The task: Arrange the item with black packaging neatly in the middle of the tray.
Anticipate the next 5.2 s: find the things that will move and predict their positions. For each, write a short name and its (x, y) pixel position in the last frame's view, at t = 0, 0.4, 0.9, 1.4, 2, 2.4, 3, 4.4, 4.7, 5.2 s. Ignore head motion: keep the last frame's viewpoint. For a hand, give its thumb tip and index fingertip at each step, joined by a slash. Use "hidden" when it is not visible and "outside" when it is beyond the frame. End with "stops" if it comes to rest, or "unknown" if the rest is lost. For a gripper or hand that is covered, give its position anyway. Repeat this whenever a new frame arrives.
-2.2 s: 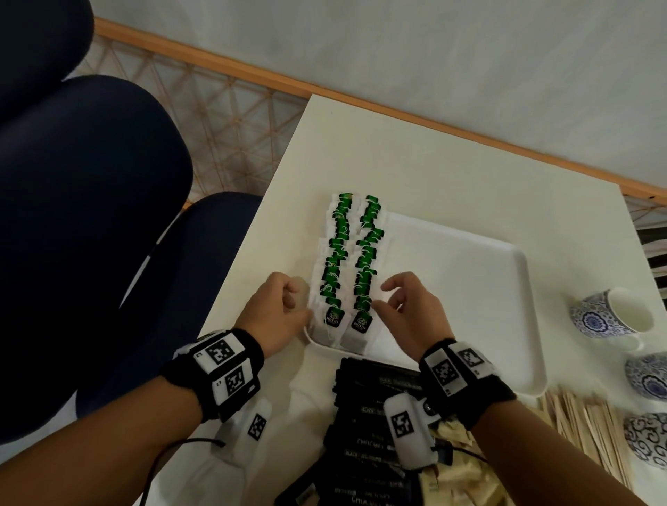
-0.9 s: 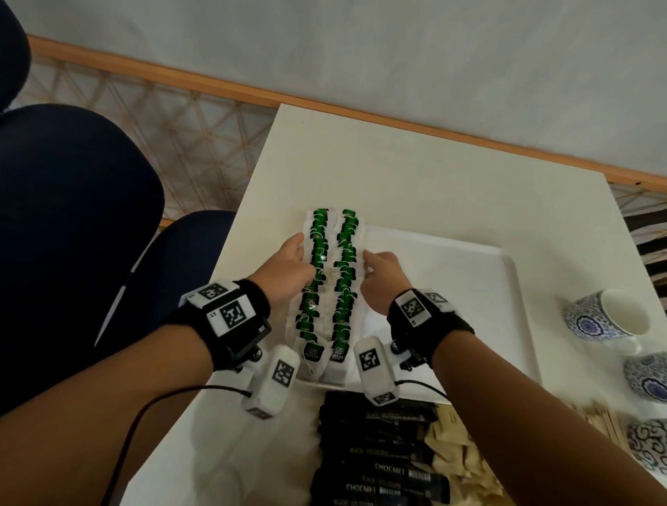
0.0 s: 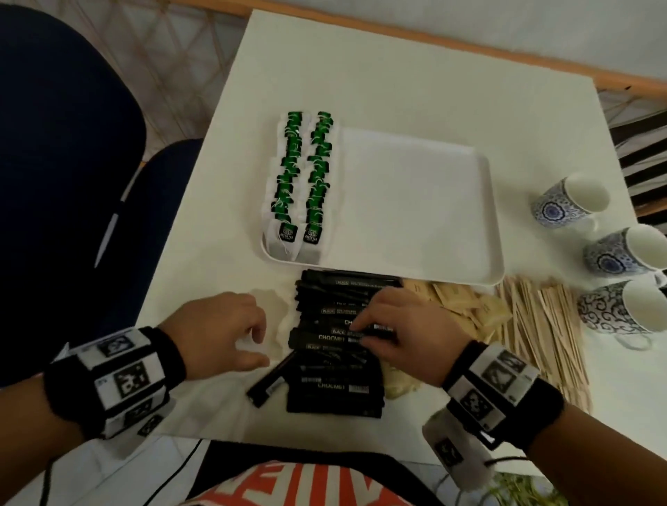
pile of black coffee sachets: (336, 339) (334, 333) (331, 323) (329, 317) (348, 317) (329, 312) (322, 313) (331, 334) stops
bunch of black coffee sachets: hidden hidden hidden hidden hidden hidden hidden (344, 241) (342, 225) (323, 204)
left hand: (276, 358)/(267, 337) (287, 375)/(278, 360) (259, 363)/(255, 348) (208, 337)/(205, 336) (321, 314)/(323, 301) (327, 343)/(312, 284) (323, 346)/(316, 251) (270, 318)/(269, 308) (301, 245)/(311, 240) (347, 193)/(356, 202)
right hand: (360, 339)/(351, 330) (350, 433)/(333, 370) (332, 388)/(327, 361) (329, 341)/(331, 318) (381, 295)/(372, 265) (327, 342)/(332, 271) (316, 331)/(319, 278) (360, 258)/(348, 225) (353, 254)/(345, 221) (318, 255)/(331, 211)

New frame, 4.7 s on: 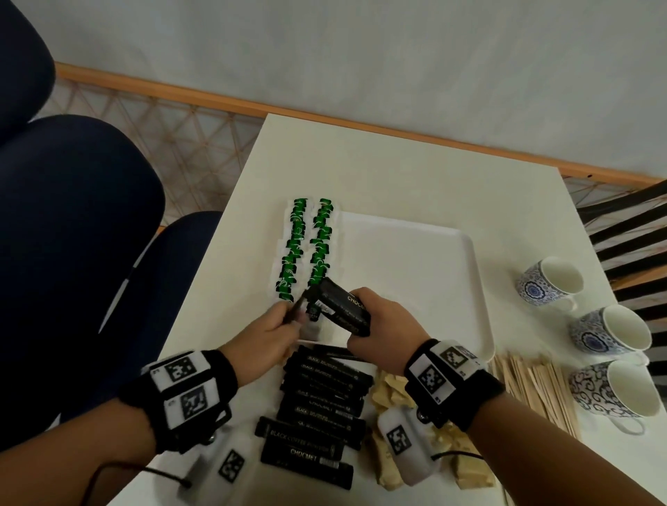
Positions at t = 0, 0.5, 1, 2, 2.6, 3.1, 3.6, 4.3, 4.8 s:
bunch of black coffee sachets: (340, 307) (323, 289) (331, 259) (321, 280) (308, 268) (311, 257) (311, 250) (319, 250) (327, 255)
black coffee sachet: hidden hidden hidden (376, 255) (365, 255) (360, 250) (363, 218) (363, 216) (364, 204)
left hand: (302, 327)/(312, 322) (345, 280)/(353, 288) (368, 257)/(363, 257) (345, 255)/(343, 254) (334, 242)/(331, 246) (335, 237)/(331, 236) (327, 231)/(329, 231) (341, 230)/(340, 227) (347, 222)/(348, 225)
right hand: (351, 335)/(343, 303) (317, 337)/(330, 293) (339, 316)/(342, 294) (383, 266)/(366, 248) (371, 264)/(360, 239) (379, 256)/(370, 250) (382, 218)/(376, 217) (381, 213)/(378, 209) (353, 232)/(348, 228)

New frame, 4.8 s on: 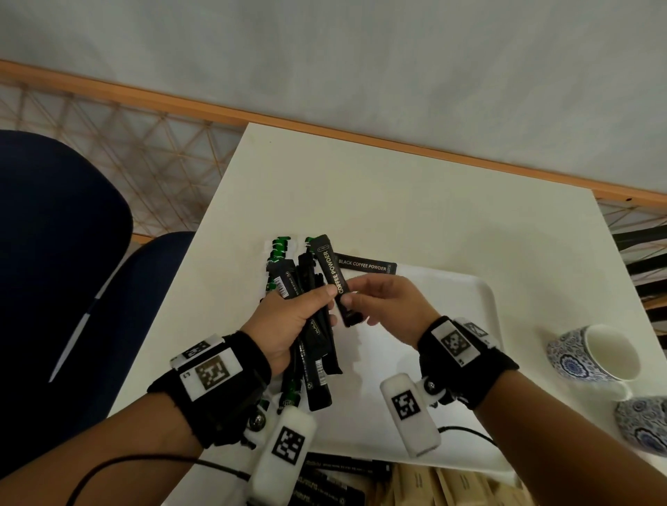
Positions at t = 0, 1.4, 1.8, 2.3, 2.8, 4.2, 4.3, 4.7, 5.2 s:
bunch of black coffee sachets: (307, 332) (296, 331) (303, 334) (305, 337) (306, 336) (306, 342) (308, 342) (308, 345) (302, 346)
black coffee sachet: (337, 280) (366, 278) (355, 268) (353, 277) stops
black coffee sachet: hidden hidden hidden hidden (339, 325) (352, 284) (353, 284) (356, 289) (356, 289)
black coffee sachet: hidden hidden hidden hidden hidden (321, 314) (324, 314) (339, 314) (367, 297)
left hand: (335, 287)/(337, 289) (323, 301)/(318, 296) (322, 307)/(325, 303) (325, 311)/(328, 310) (330, 304)/(330, 299) (331, 316)/(327, 307) (333, 317)/(328, 305) (334, 314)/(334, 304) (332, 310)/(325, 296)
right hand: (343, 298)/(337, 292) (386, 279)/(377, 277) (372, 263)/(365, 264) (366, 284)/(365, 281) (357, 271)/(359, 273) (361, 275)/(354, 273) (361, 276)/(353, 272) (345, 295)/(345, 299) (382, 293)/(370, 290)

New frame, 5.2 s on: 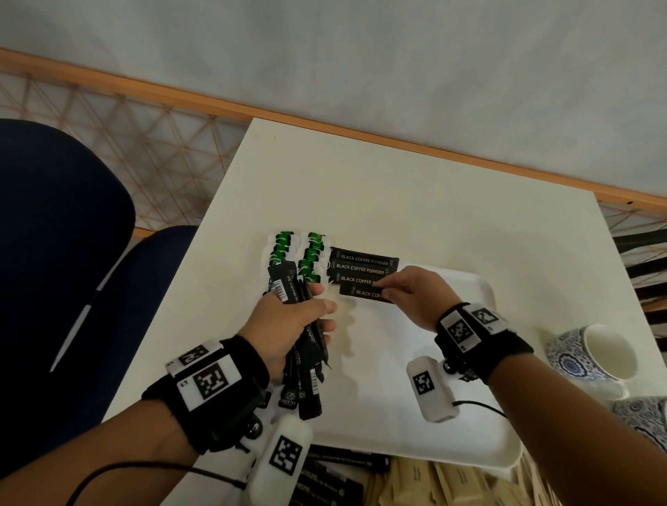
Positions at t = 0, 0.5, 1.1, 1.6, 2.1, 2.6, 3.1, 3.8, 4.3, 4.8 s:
bunch of black coffee sachets: (304, 339) (304, 340) (306, 342) (319, 338) (314, 345) (311, 345) (317, 348) (318, 348) (319, 351) (312, 348)
black coffee sachet: hidden hidden hidden (338, 308) (353, 301) (356, 304) (357, 306) (362, 305) (357, 307) (357, 307)
left hand: (334, 304)/(327, 290) (333, 306)/(328, 291) (336, 309)/(331, 293) (345, 282)/(352, 286) (330, 281)/(334, 297) (322, 292)/(326, 297) (326, 299)/(333, 295) (331, 300)/(332, 298) (335, 300)/(331, 300) (333, 288)/(336, 291)
right hand: (384, 289)/(372, 286) (388, 283)/(390, 267) (384, 299)/(395, 263) (337, 320)/(339, 319) (359, 309)/(347, 282) (376, 305)/(369, 302) (377, 298)/(372, 296) (398, 293)/(392, 282) (404, 294)/(397, 268) (337, 317)/(338, 320)

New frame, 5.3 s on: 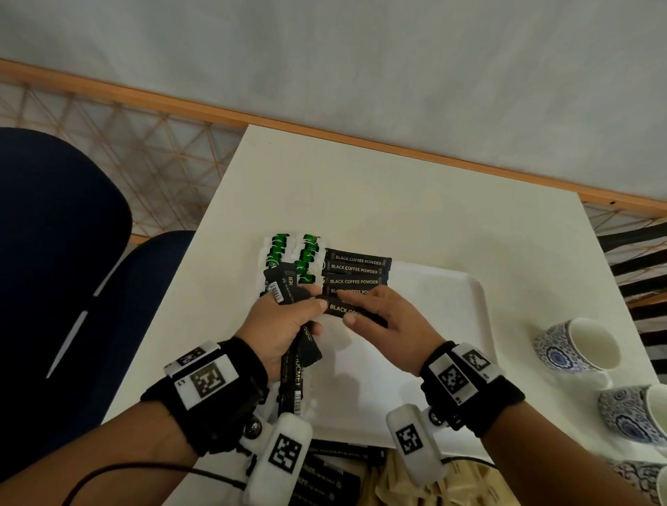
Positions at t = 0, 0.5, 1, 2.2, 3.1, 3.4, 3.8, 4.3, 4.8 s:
bunch of black coffee sachets: (297, 342) (294, 339) (293, 337) (304, 353) (277, 369) (277, 365) (275, 360) (304, 374) (277, 354)
black coffee sachet: hidden hidden hidden (313, 322) (341, 333) (350, 324) (362, 330) (370, 303) (349, 327)
left hand: (323, 300)/(323, 290) (313, 280)/(312, 289) (312, 279)/(313, 287) (336, 280)/(337, 306) (318, 314)/(320, 318) (312, 309)/(315, 313) (314, 316)/(315, 305) (357, 331)/(353, 330) (316, 302)/(317, 307)
right hand: (346, 313)/(337, 289) (364, 316)/(353, 309) (354, 306)/(350, 301) (311, 343)/(319, 317) (360, 330)/(345, 325) (373, 330)/(357, 321) (390, 326)/(372, 322) (356, 320)/(354, 312) (367, 323)/(356, 316)

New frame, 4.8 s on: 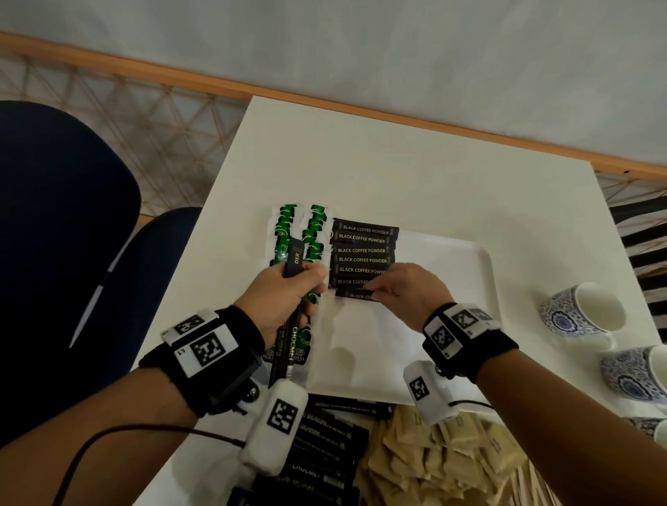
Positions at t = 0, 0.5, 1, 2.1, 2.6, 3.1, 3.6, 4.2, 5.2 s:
bunch of black coffee sachets: (289, 315) (288, 315) (291, 315) (303, 310) (296, 314) (281, 344) (285, 330) (314, 326) (343, 336)
black coffee sachet: hidden hidden hidden (325, 338) (363, 306) (345, 335) (364, 314) (353, 297) (366, 297)
left hand: (325, 266)/(326, 271) (324, 267)/(324, 272) (327, 272)/(325, 276) (304, 233)/(312, 262) (287, 252)/(300, 277) (327, 313)/(333, 311) (292, 313)/(305, 295) (315, 300)/(323, 282) (349, 313)/(356, 293)
right hand: (374, 289)/(364, 283) (366, 281)/(364, 264) (372, 296)/(368, 283) (301, 340)/(319, 336) (349, 305)/(337, 285) (364, 329)/(343, 317) (383, 301)/(370, 298) (369, 289)/(366, 276) (392, 283)/(387, 252)

